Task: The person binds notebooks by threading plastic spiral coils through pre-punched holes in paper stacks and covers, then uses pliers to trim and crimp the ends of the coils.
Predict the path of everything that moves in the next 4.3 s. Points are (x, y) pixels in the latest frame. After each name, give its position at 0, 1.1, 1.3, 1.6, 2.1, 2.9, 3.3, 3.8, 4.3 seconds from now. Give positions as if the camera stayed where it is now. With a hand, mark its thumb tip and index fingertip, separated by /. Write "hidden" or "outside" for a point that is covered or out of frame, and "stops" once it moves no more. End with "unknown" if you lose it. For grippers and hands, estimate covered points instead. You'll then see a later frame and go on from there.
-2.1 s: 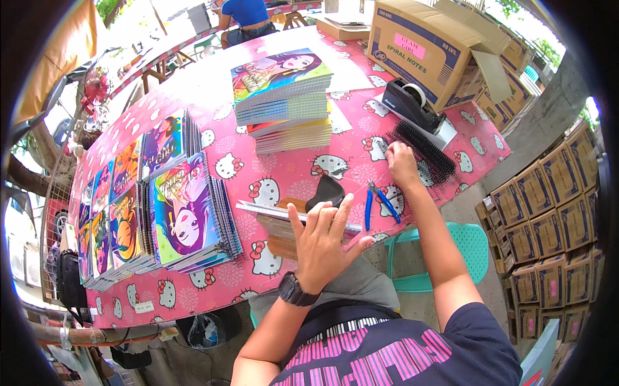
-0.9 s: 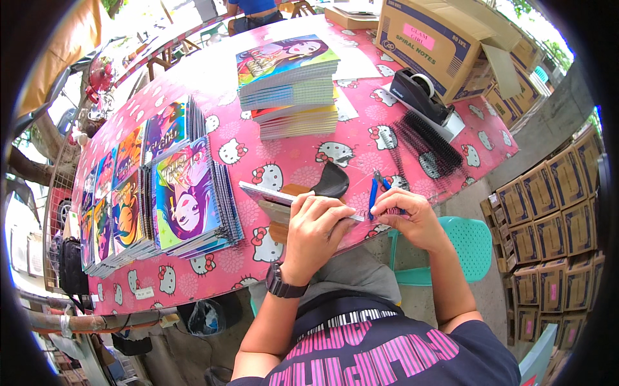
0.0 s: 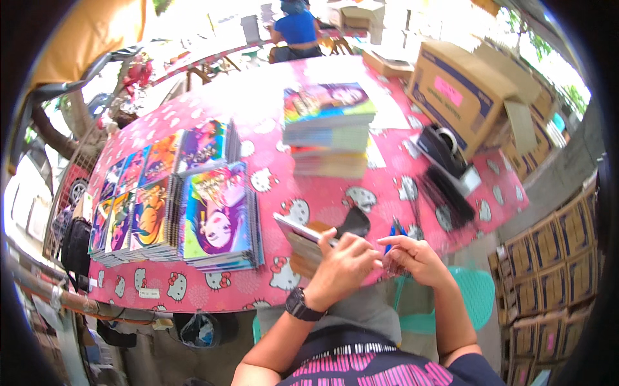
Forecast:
notebook with purple-haired girl cover: (311, 236) (317, 235) (320, 240) (325, 245) (327, 241) (326, 240) (333, 222) (336, 222) (338, 226)
blue-handled pliers: (397, 234) (397, 234) (397, 234) (397, 234) hidden hidden (391, 241) (419, 233) (375, 250)
black rubber pad: (355, 222) (399, 241) (390, 239) (391, 247) (383, 245) (369, 245) (383, 209) stops
wooden notebook holder: (307, 255) (300, 251) (296, 253) (297, 254) (329, 260) (328, 268) (327, 254) (337, 248) (337, 248)
black spiral coil: (394, 269) (414, 278) (419, 275) (402, 276) (398, 270) (375, 267) (381, 205) (387, 205) (393, 216)
left hand: (378, 264)/(375, 260) (383, 265)/(377, 255) (374, 266)/(373, 242) (360, 268)/(362, 235) (344, 255)/(332, 214) (344, 247)/(337, 236) (340, 215)/(338, 208) (339, 215)/(338, 210) (339, 229)/(337, 223)
right hand: (388, 254)/(381, 236) (423, 240)/(390, 233) (416, 246)/(387, 242) (408, 260)/(388, 249) (388, 254)/(369, 244) (392, 245)/(361, 236) (388, 226)/(396, 202) (414, 235)/(415, 228) (363, 254)/(360, 237)

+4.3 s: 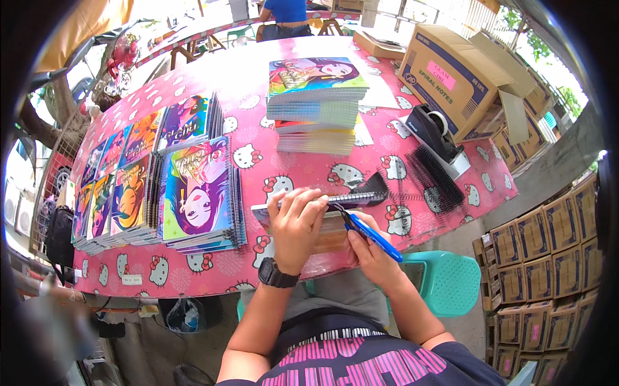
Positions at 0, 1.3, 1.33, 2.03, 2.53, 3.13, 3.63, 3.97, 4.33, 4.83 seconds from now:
notebook with purple-haired girl cover: (324, 205) (319, 207) (319, 207) (320, 212) (319, 215) (321, 207) (322, 214) (320, 209) (321, 214) (321, 218)
blue-handled pliers: (364, 230) (353, 237) (353, 237) (347, 250) (346, 251) (379, 232) (369, 242) stops
black rubber pad: (373, 188) (373, 188) (373, 188) (373, 188) (373, 188) (373, 188) (373, 188) (370, 192) (362, 182) (347, 201)
black spiral coil: (382, 195) (381, 187) (381, 187) (382, 201) (380, 204) (379, 195) (381, 210) (375, 211) (377, 227) (380, 231)
left hand: (325, 207)/(323, 201) (328, 219)/(327, 203) (328, 220)/(327, 203) (325, 226)/(328, 212) (324, 227)/(330, 220) (325, 211)/(328, 201) (324, 225)/(333, 222) (323, 210)/(327, 204) (330, 215)/(335, 204) (339, 225)/(336, 211)
right hand: (351, 234)/(347, 216) (341, 229)/(344, 209) (341, 229)/(344, 209) (342, 241)/(344, 220) (334, 247)/(341, 225) (382, 227)/(383, 213) (379, 216)/(379, 204) (368, 213)/(368, 188) (368, 198)/(367, 182) (368, 202)/(350, 197)

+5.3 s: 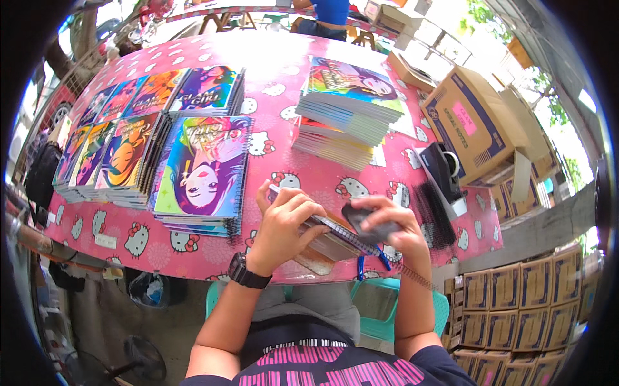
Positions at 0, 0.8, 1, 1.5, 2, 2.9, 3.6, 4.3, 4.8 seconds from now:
notebook with purple-haired girl cover: (327, 225) (329, 217) (329, 215) (332, 218) (344, 228) (342, 223) (341, 218) (188, 158) (188, 158)
black rubber pad: (369, 223) (343, 196) (340, 195) (324, 186) (338, 192) stops
black spiral coil: (372, 251) (348, 226) (346, 224) (339, 216) (352, 225) (345, 213) (345, 209) (151, 154) (151, 154)
left hand: (323, 228)/(320, 210) (315, 211)/(280, 172) (312, 209)/(282, 174) (311, 210)/(282, 175) (310, 208)/(303, 184) (342, 217)/(347, 198) (350, 207)/(346, 199) (146, 188)/(136, 180) (145, 195)/(142, 173)
right hand: (387, 244)/(367, 228) (347, 205)/(340, 199) (351, 207)/(336, 195) (330, 194)/(321, 186) (345, 217)/(347, 184) (350, 219)/(350, 193) (349, 214)/(358, 185) (247, 202)/(258, 169) (218, 211)/(232, 157)

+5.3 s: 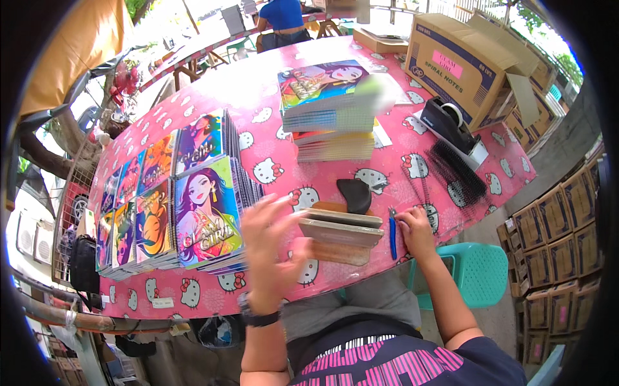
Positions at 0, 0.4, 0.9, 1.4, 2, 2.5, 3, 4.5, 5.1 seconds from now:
notebook with purple-haired girl cover: (323, 82) (323, 82) (356, 73) (372, 199) (372, 217) (344, 225) (332, 234) (338, 231) (328, 233)
wooden notebook holder: (339, 234) (359, 239) (360, 246) (360, 246) (360, 246) (360, 246) (360, 246) (360, 246) (334, 243)
black spiral coil: hidden hidden hidden hidden hidden (440, 202) (443, 200) (422, 232) (415, 241)
left hand: (300, 238)/(298, 210) (350, 242)/(346, 219) (324, 215)/(285, 176) (321, 209)/(311, 199) (325, 234)/(314, 219) (305, 239)/(267, 215) (284, 212)/(284, 204) (382, 239)/(384, 237) (391, 247)/(390, 235)
right hand: (402, 223)/(398, 218) (387, 91)/(387, 96) (411, 85)/(413, 71) (404, 213)/(405, 204) (401, 218)/(400, 212) (379, 246)/(387, 196) (425, 196)/(431, 186) (404, 237)/(400, 227) (401, 228)/(391, 222)

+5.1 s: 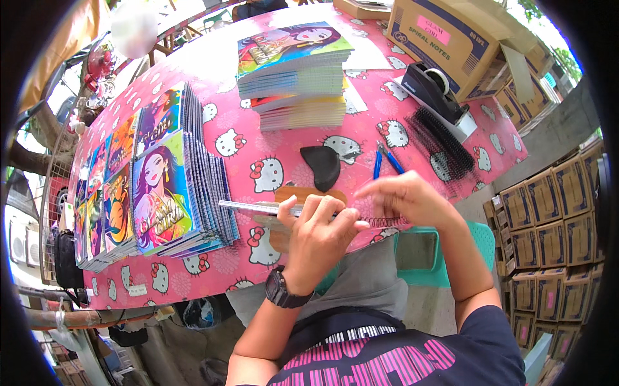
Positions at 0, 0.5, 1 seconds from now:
black rubber pad: (322, 165) (329, 168) (370, 187)
wooden notebook holder: (283, 224) (271, 226) (260, 232)
black spiral coil: (385, 222) (393, 230) (376, 241)
left hand: (361, 225)/(359, 212) (361, 222)/(357, 213) (364, 226)/(358, 194)
right hand: (373, 203)/(361, 195) (334, 192)/(318, 161) (385, 197)/(363, 176)

